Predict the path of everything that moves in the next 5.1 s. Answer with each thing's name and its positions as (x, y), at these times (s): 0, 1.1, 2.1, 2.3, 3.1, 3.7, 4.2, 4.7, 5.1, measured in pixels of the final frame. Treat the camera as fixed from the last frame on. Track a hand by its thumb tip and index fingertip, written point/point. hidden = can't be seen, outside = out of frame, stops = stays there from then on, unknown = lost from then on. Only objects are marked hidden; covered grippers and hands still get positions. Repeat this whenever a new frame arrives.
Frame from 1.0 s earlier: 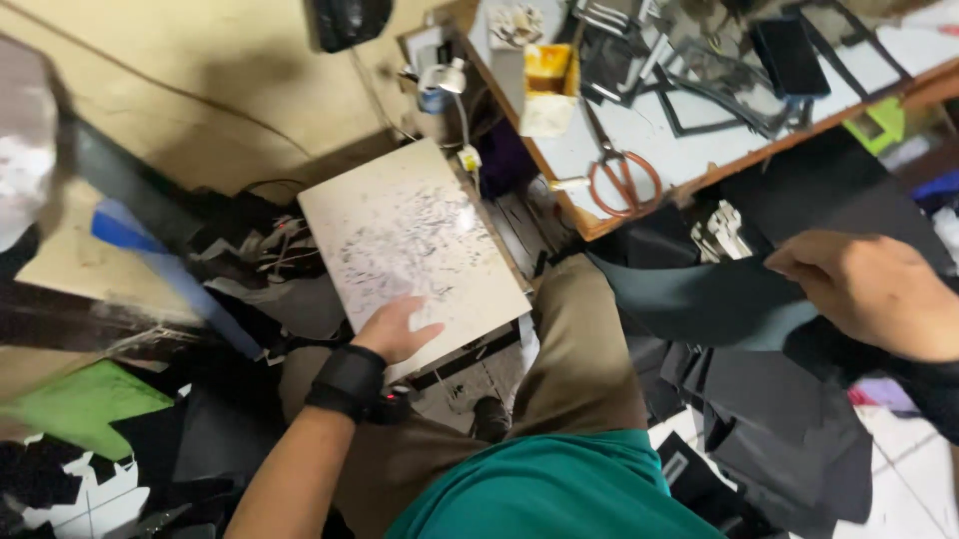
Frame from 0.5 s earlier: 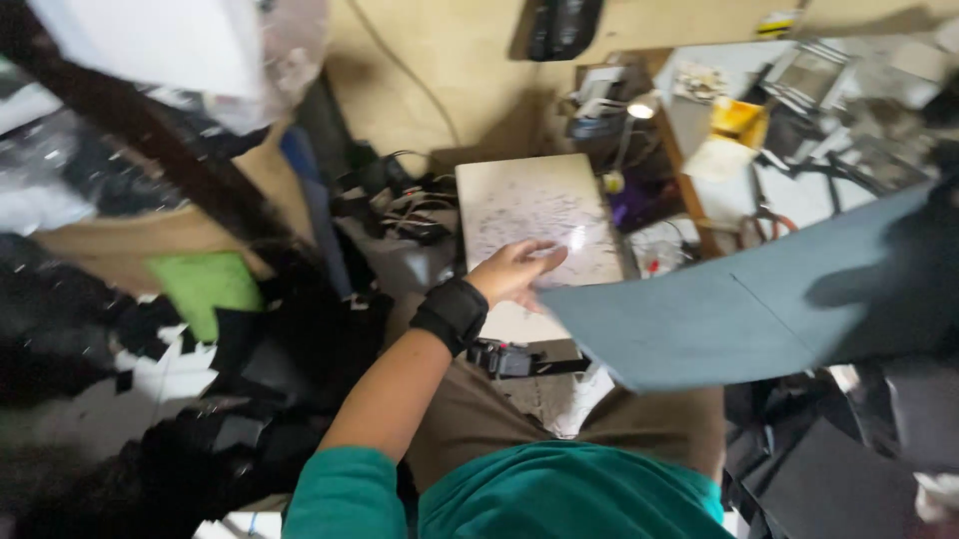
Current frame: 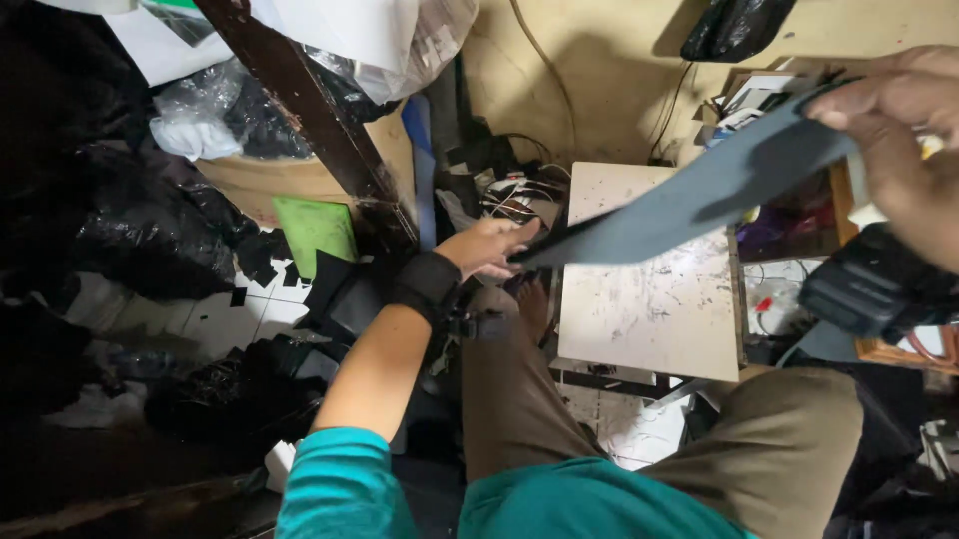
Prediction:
black leather sheet with card-slot panel: (689, 198) (621, 242) (609, 266) (616, 265) (617, 272) (628, 273) (613, 279) (610, 273) (607, 269)
scissors with reddish-brown handles: outside outside outside outside outside outside outside (836, 366) (737, 353)
left hand: (536, 225)/(528, 232) (489, 264)/(492, 230) (587, 304)/(586, 280) (644, 297)/(649, 275) (552, 284)/(554, 260) (629, 319)/(637, 303) (643, 326)/(637, 320) (647, 325)/(647, 335) (648, 326)/(635, 335)
right hand: (846, 98)/(815, 112) (765, 284)/(756, 277) (680, 333)/(692, 310) (677, 313)/(678, 291) (705, 331)/(718, 310) (750, 323)/(758, 303) (949, 339)/outside (835, 413)/(833, 367) (741, 395)/(734, 355)

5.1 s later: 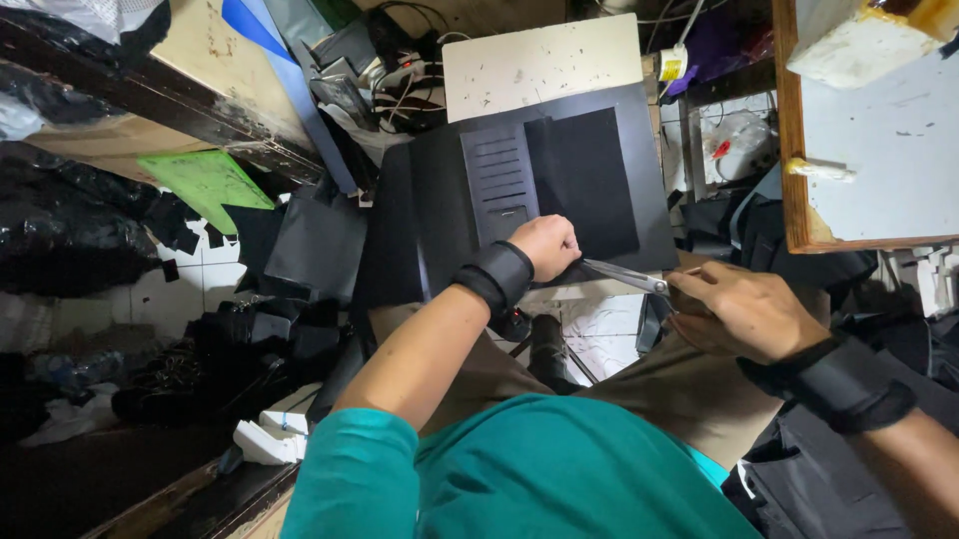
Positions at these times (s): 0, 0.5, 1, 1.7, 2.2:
left hand: (578, 251)/(565, 266) (579, 251)/(556, 266) (569, 291)/(546, 285) (577, 276)/(558, 272) (572, 271)/(570, 252)

